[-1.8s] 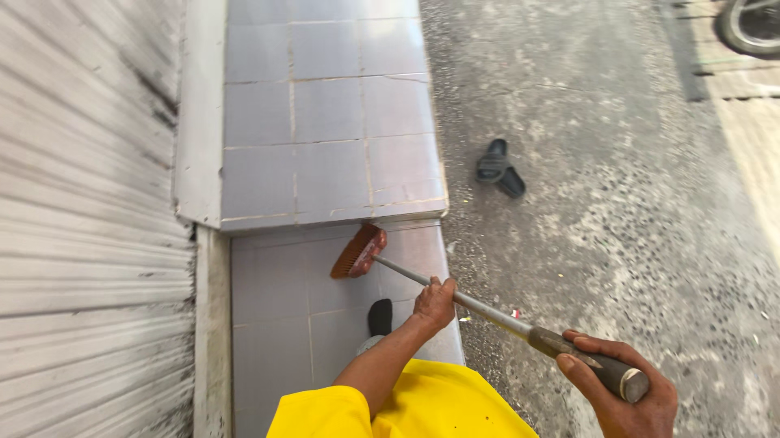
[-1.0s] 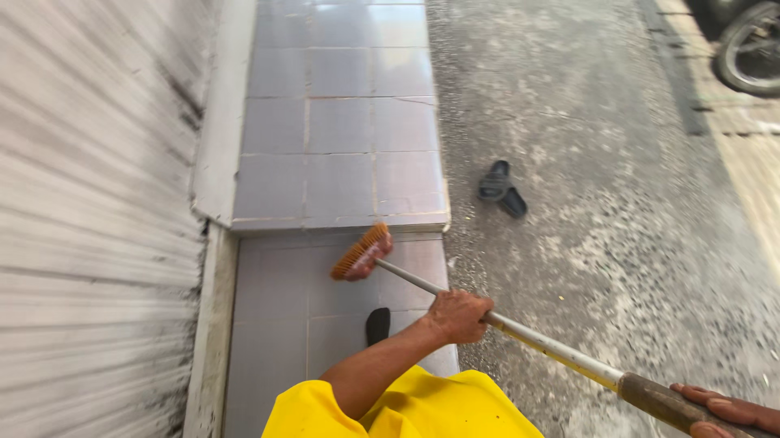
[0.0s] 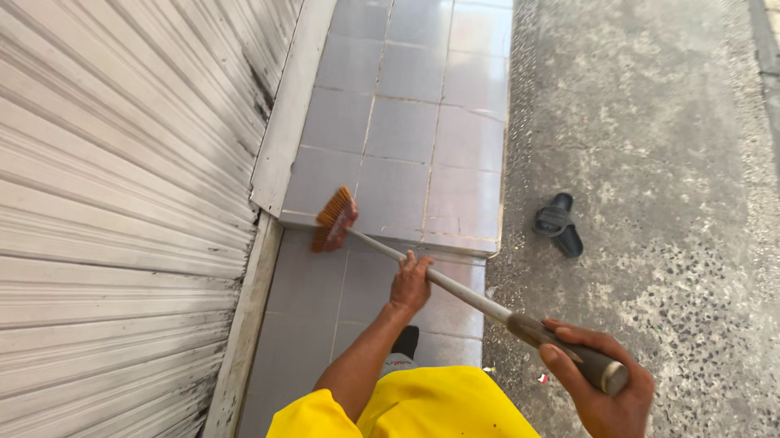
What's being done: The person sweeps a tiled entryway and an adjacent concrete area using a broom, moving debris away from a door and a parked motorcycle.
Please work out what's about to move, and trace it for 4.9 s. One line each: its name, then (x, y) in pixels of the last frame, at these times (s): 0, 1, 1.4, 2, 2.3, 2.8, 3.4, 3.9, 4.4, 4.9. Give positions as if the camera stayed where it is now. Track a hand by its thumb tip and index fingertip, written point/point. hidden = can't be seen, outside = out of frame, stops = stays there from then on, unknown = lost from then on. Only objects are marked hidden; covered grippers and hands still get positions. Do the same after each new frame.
long-handled broom with orange bristles: (438, 277) (638, 326) (480, 257) (430, 244) (506, 251) (652, 299) (520, 241) (447, 248) (590, 299) (614, 306)
left hand: (425, 273)/(430, 258) (617, 323)/(619, 317) (460, 256)/(465, 252) (415, 247)/(419, 237) (485, 251)/(490, 243) (623, 299)/(630, 294) (508, 237)/(505, 239) (434, 252)/(437, 242) (571, 300)/(569, 291) (606, 304)/(605, 295)
right hand: (551, 350)/(560, 335) outside (645, 333)/(652, 326) (541, 305)/(551, 287) (636, 331)/(647, 326) outside (699, 341)/(714, 337) (581, 315)/(587, 303) (769, 409)/outside outside

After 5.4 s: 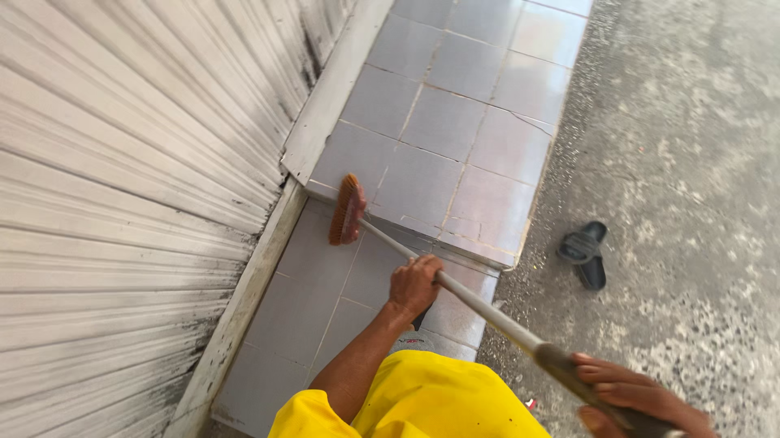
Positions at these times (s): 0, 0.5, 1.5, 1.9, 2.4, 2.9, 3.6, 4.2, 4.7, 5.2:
long-handled broom with orange bristles: (446, 281) (410, 287) (519, 362) (408, 315) (391, 277) (508, 319) (620, 397) (455, 253) (482, 260) (620, 314)
left hand: (442, 274)/(439, 270) (411, 275)/(405, 268) (513, 359)/(505, 351) (410, 297)/(407, 290) (389, 272)/(395, 261) (485, 307)/(496, 296) (587, 385)/(590, 376) (436, 249)/(443, 244) (464, 254)/(473, 251) (595, 308)/(596, 303)
right hand: (587, 402)/(601, 388) (484, 401)/(494, 388) unknown

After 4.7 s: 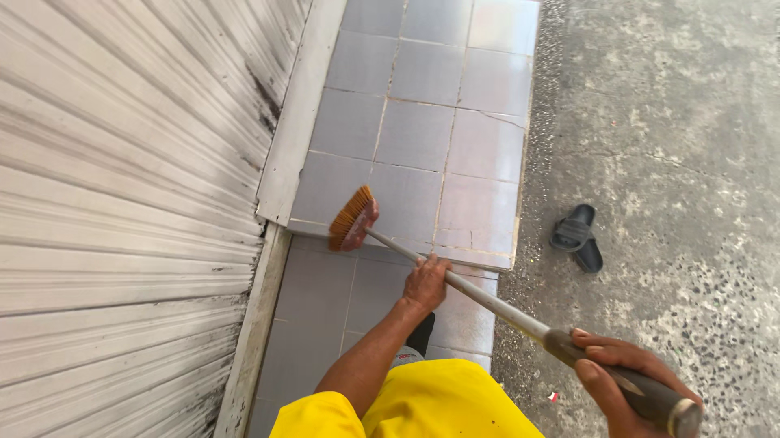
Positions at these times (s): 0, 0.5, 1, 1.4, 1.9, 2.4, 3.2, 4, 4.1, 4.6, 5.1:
long-handled broom with orange bristles: (455, 280) (596, 303) (609, 298) (452, 251) (408, 234) (499, 213) (631, 238) (434, 187) (450, 185) (578, 206) (625, 259)
left hand: (441, 274)/(448, 269) (575, 300)/(575, 295) (589, 294)/(594, 289) (437, 249)/(442, 244) (400, 238)/(401, 222) (484, 223)/(487, 213) (618, 235)/(619, 232) (424, 197)/(427, 190) (439, 196)/(443, 188) (557, 213)/(561, 208) (606, 261)/(608, 259)
right hand: (584, 363)/(590, 357) (759, 411)/(768, 416) outside (615, 308)/(618, 303) (525, 268)/(531, 257) (640, 253)/(648, 252) outside (545, 211)/(552, 200) (568, 214)/(576, 204) (733, 277)/(741, 281) outside

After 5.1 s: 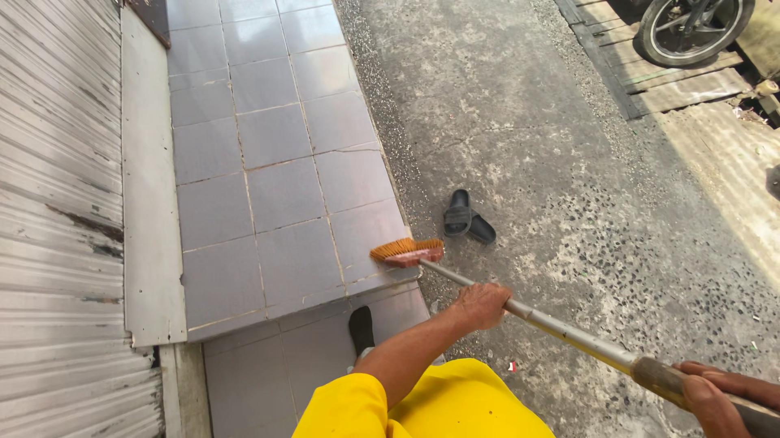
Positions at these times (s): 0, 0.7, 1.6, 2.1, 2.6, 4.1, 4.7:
long-handled broom with orange bristles: (514, 307) (339, 302) (306, 263) (311, 240) (385, 217) (451, 209) (335, 208)
left hand: (502, 308)/(504, 305) (346, 294)/(344, 291) (318, 269)/(316, 256) (324, 255)/(321, 244) (389, 228)/(387, 224) (451, 223)/(450, 216) (344, 218)/(342, 214)
right hand: (694, 381)/(701, 385) (478, 350)/(480, 334) (413, 269)/(420, 261) (354, 232)/(357, 216) (463, 213)/(473, 205) (509, 225)/(518, 213) (407, 209)/(411, 195)

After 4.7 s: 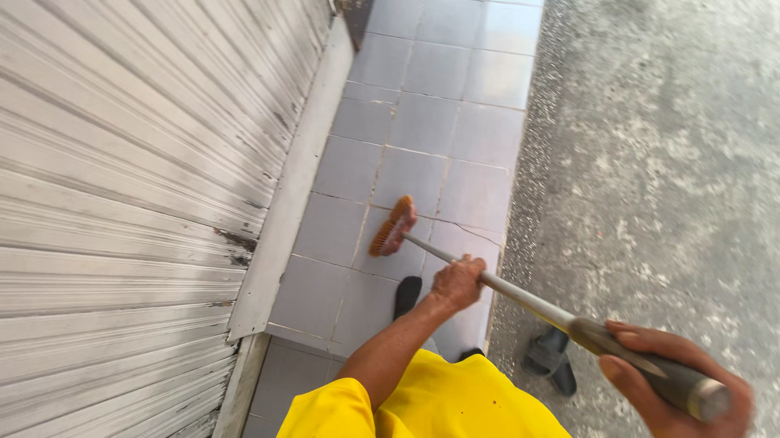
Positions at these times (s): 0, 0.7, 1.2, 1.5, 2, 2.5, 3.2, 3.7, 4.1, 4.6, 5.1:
long-handled broom with orange bristles: (490, 281) (433, 253) (581, 257) (624, 263) (485, 198) (341, 228) (346, 183) (331, 257) (346, 214) (325, 243) (320, 199)
left hand: (480, 277)/(480, 273) (425, 257)/(429, 243) (558, 265)/(568, 255) (599, 275)/(603, 268) (481, 215)/(475, 210) (354, 239)/(347, 243) (359, 190)/(352, 195) (348, 268)/(338, 272) (357, 225)/(350, 226) (338, 261)/(331, 260) (336, 224)/(324, 225)
right hand: (613, 359)/(626, 346) (501, 301)/(512, 284) (683, 321)/(702, 311) (757, 327)/(773, 324) (613, 183)/(619, 175) (392, 144)/(378, 134) (403, 80)/(390, 70) (348, 174)/(337, 168) (381, 111)/(379, 112) (352, 146)/(339, 146) (330, 101)/(325, 105)

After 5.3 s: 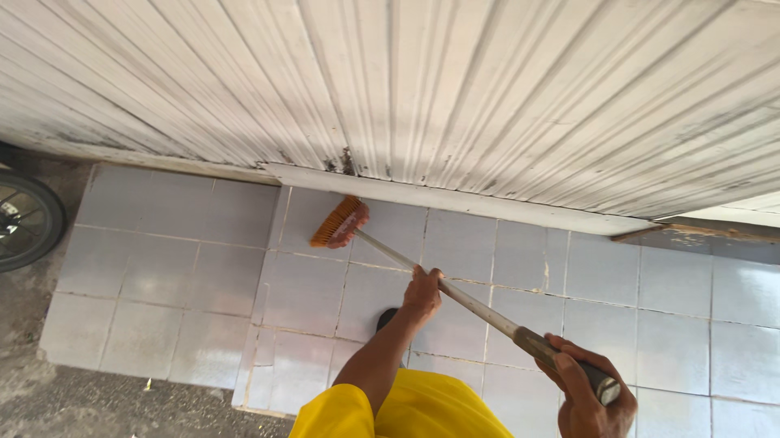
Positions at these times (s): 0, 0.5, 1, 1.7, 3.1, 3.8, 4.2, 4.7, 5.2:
long-handled broom with orange bristles: (447, 288) (492, 305) (462, 300) (454, 287) (398, 289) (505, 325) (423, 320) (347, 308) (440, 316)
left hand: (433, 288)/(438, 275) (481, 307)/(484, 295) (454, 300)/(452, 290) (440, 288)/(441, 275) (391, 290)/(391, 277) (497, 329)/(493, 317) (419, 317)/(418, 310) (348, 311)/(349, 295) (434, 314)/(431, 303)
right hand: (561, 357)/(558, 350) (623, 394)/(620, 391) (620, 375)/(611, 366) (588, 344)/(584, 338) (504, 330)/(502, 322) (672, 415)/(663, 399) (570, 393)/(564, 384) (441, 349)/(439, 341) (574, 363)/(573, 361)

